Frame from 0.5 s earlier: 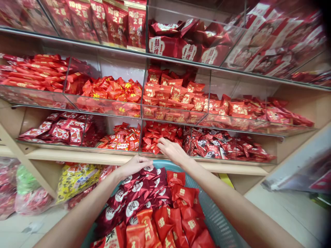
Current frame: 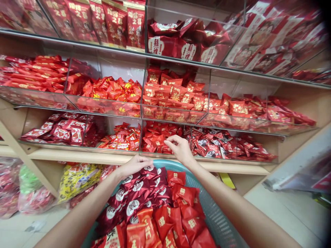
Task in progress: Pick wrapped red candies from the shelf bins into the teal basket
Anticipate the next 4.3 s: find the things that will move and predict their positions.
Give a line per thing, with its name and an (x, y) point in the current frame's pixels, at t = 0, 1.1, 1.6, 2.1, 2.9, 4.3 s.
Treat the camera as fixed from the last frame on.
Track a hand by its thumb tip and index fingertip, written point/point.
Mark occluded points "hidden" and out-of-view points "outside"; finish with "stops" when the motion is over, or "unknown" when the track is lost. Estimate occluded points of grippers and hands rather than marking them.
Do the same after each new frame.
red wrapped candy with gold emblem: hidden (159, 159) (158, 159) (198, 192) (213, 225) (213, 225)
right hand: (165, 142)/(165, 145) (165, 159)/(169, 164) (164, 158)/(168, 163) (202, 181)/(205, 185) (197, 180)/(196, 185) (169, 138)/(169, 140)

